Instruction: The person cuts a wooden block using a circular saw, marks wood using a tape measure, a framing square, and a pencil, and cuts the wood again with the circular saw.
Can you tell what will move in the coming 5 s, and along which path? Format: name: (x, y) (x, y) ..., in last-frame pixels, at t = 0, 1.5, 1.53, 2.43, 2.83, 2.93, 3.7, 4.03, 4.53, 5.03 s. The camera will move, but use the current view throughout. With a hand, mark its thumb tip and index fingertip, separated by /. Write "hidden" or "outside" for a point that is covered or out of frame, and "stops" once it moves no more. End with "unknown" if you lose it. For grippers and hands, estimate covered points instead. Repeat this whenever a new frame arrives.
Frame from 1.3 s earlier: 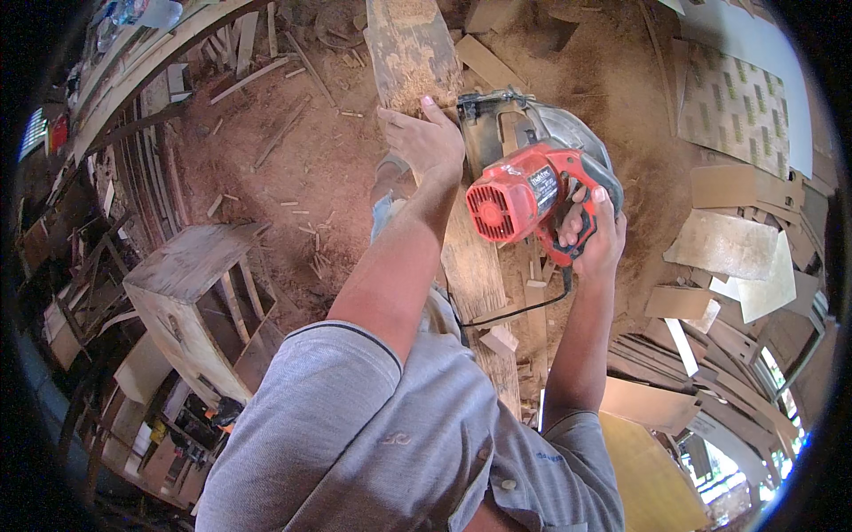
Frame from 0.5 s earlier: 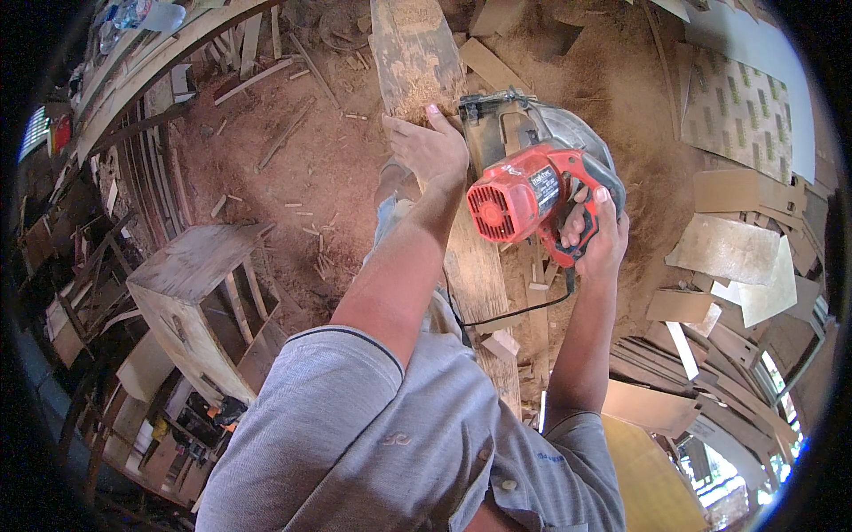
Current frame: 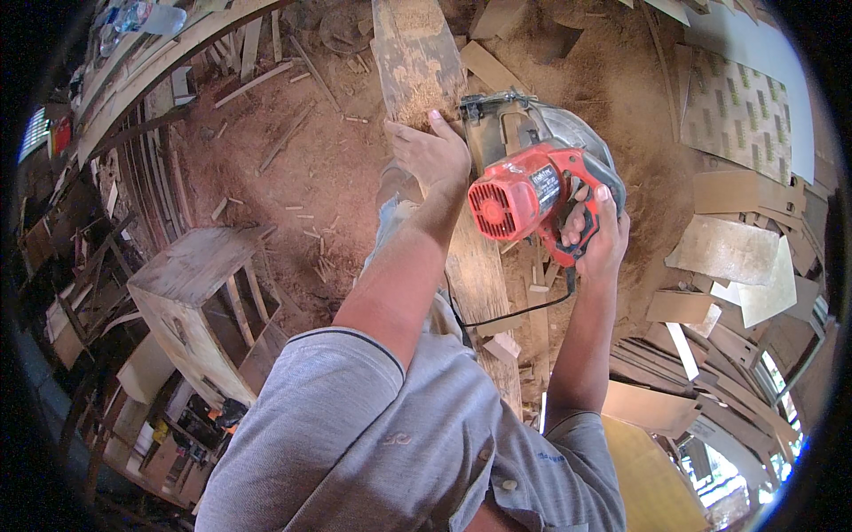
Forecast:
red circular saw: (541, 180) (541, 173) (540, 173) (540, 166) (544, 159) (544, 160) (543, 170) (544, 170) (543, 174) (541, 204)
light wooden block: (454, 132) (453, 136) (453, 136) (455, 149) (454, 149) (455, 148) (447, 129) (447, 125) (447, 112) (473, 108)
right hand: (604, 187)/(583, 196) (609, 177)/(584, 187) (609, 177)/(584, 187) (609, 160)/(586, 170) (614, 157)/(585, 161) (614, 158)/(586, 162) (613, 174)/(585, 181) (615, 179)/(587, 184) (612, 191)/(584, 193) (596, 233)/(570, 228)

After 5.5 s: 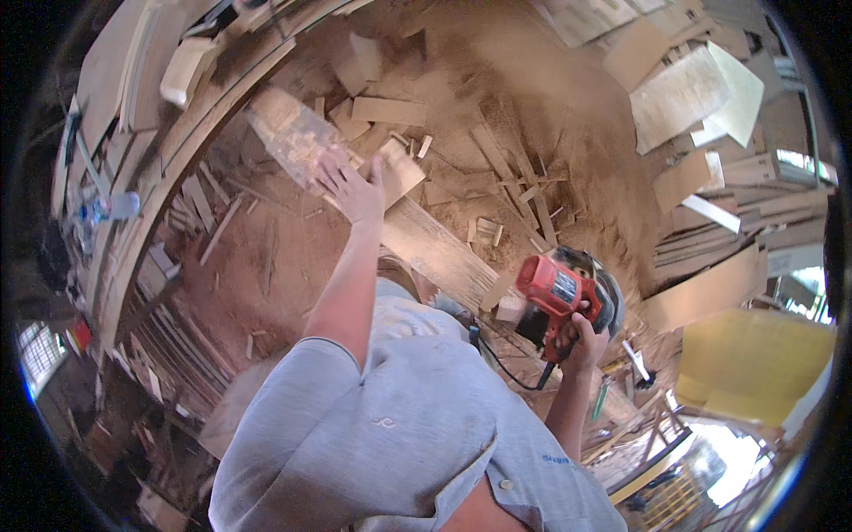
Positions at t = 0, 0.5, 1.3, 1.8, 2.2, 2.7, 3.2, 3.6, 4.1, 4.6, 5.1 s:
red circular saw: (567, 298) (598, 395) (582, 396) (582, 397) (580, 399) (581, 400) (581, 388) (580, 385) (530, 438) (410, 460) (368, 408)
light wooden block: (389, 174) (445, 208) (518, 307) (479, 280) (453, 269) (432, 266) (470, 275) (493, 301) (486, 314) (522, 347) (572, 291)
left hand: (375, 160)/(317, 161) (439, 205)/(441, 186) (495, 275)/(547, 282) (480, 209)/(547, 239) (443, 210)/(479, 224) (461, 264)/(511, 316) (465, 275)/(489, 282) (500, 284)/(499, 282) (499, 310)/(496, 302) (538, 346)/(537, 337) (582, 291)/(591, 287)
right hand: (577, 314)/(581, 304) (568, 382)/(581, 381) (525, 353)/(562, 356) (535, 357)/(568, 360) (537, 360)/(566, 363) (545, 353)/(570, 357) (526, 338)/(565, 337) (538, 334)/(557, 336) (493, 375)/(513, 378) (402, 422)/(399, 423) (366, 387)/(354, 387)

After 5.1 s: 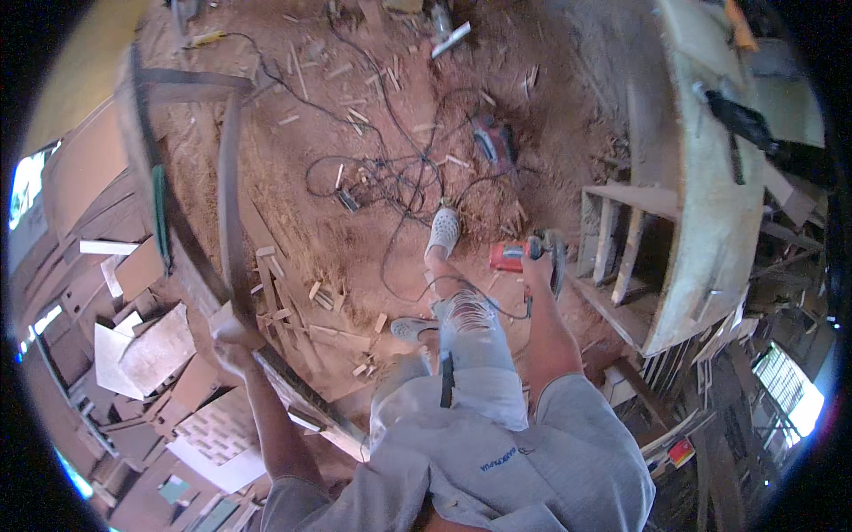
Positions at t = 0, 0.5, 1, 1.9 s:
red circular saw: (532, 257) (519, 221) (494, 215) (458, 135)
light wooden block: (236, 327) (214, 373) (236, 332) (405, 150)
metal framing square: (451, 39) (451, 39) (451, 39) (435, 46)
left hand: (227, 340)/(218, 334) (204, 356)/(193, 357) (238, 304)/(234, 300) (400, 128)/(415, 146)
right hand: (520, 252)/(535, 252) (511, 238)/(525, 238) (476, 239)/(487, 230) (446, 45)/(457, 39)

